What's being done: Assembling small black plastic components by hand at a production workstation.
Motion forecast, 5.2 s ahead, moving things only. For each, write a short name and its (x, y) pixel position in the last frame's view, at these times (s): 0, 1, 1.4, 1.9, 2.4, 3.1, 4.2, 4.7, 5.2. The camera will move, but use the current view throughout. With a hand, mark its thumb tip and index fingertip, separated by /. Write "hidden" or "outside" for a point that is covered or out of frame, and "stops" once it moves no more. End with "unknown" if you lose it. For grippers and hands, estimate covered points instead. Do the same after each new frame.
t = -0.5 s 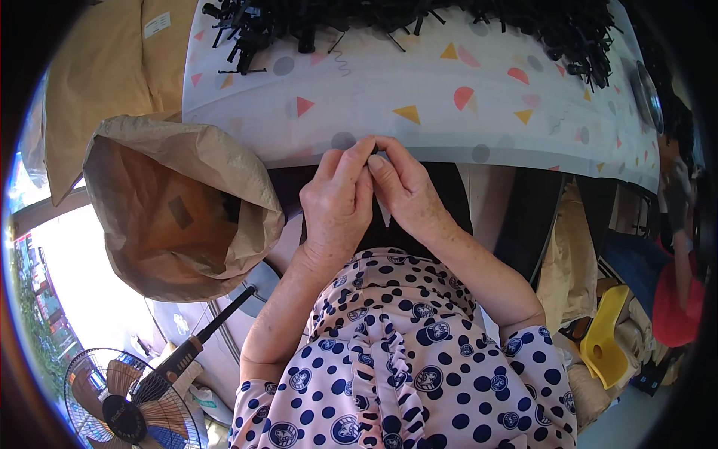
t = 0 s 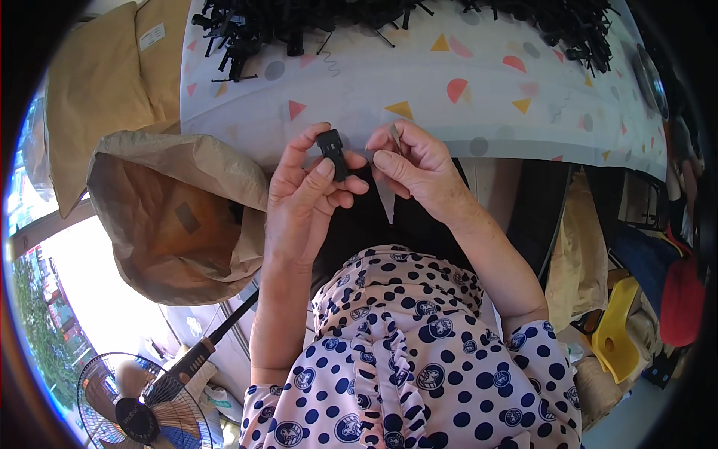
small black plastic component: (332, 154) (354, 163) (355, 154) (381, 161) hidden hidden hidden hidden hidden
small black plastic component: hidden hidden hidden hidden (473, 51) (364, 71) (350, 143) (317, 131) (348, 160)
small black plastic component: hidden hidden hidden hidden (490, 93) hidden (416, 79) stops
small metal trimming blade: (396, 139) (366, 162) (368, 151) (436, 94) (489, 55) (373, 48) (357, 139) (366, 120) (371, 126)
left hand: (325, 160)/(323, 126) (368, 177)/(362, 146) (368, 164)/(360, 142) (377, 128)/(382, 140) (382, 154)/(385, 132) (382, 110)/(336, 39) (362, 157)/(352, 128) (335, 138)/(326, 109) (341, 153)/(359, 121)
right hand: (377, 154)/(369, 142) (374, 164)/(369, 171) (373, 158)/(369, 160) (534, 63)/(533, 46) (475, 63)/(480, 59) (365, 73)/(366, 67) (363, 146)/(366, 149) (366, 127)/(362, 131) (358, 143)/(353, 141)

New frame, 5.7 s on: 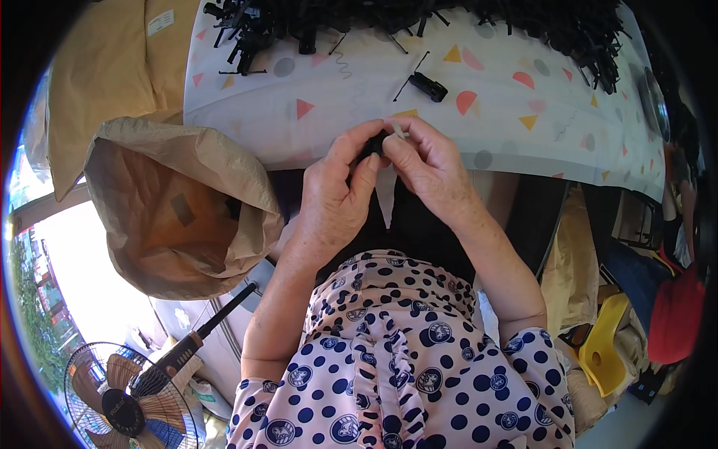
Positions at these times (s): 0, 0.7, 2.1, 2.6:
small black plastic component: (371, 147) (337, 146) hidden hidden
small black plastic component: (427, 86) (427, 86) (348, 182) (340, 187)
small metal trimming blade: (398, 132) hidden hidden (345, 185)
left hand: (376, 161)/(379, 127) (332, 157)/(334, 128) (360, 197)/(356, 158) (347, 197)/(336, 174)
right hand: (386, 143)/(377, 132) (341, 151)/(329, 135) (382, 191)/(376, 173) (349, 188)/(350, 190)

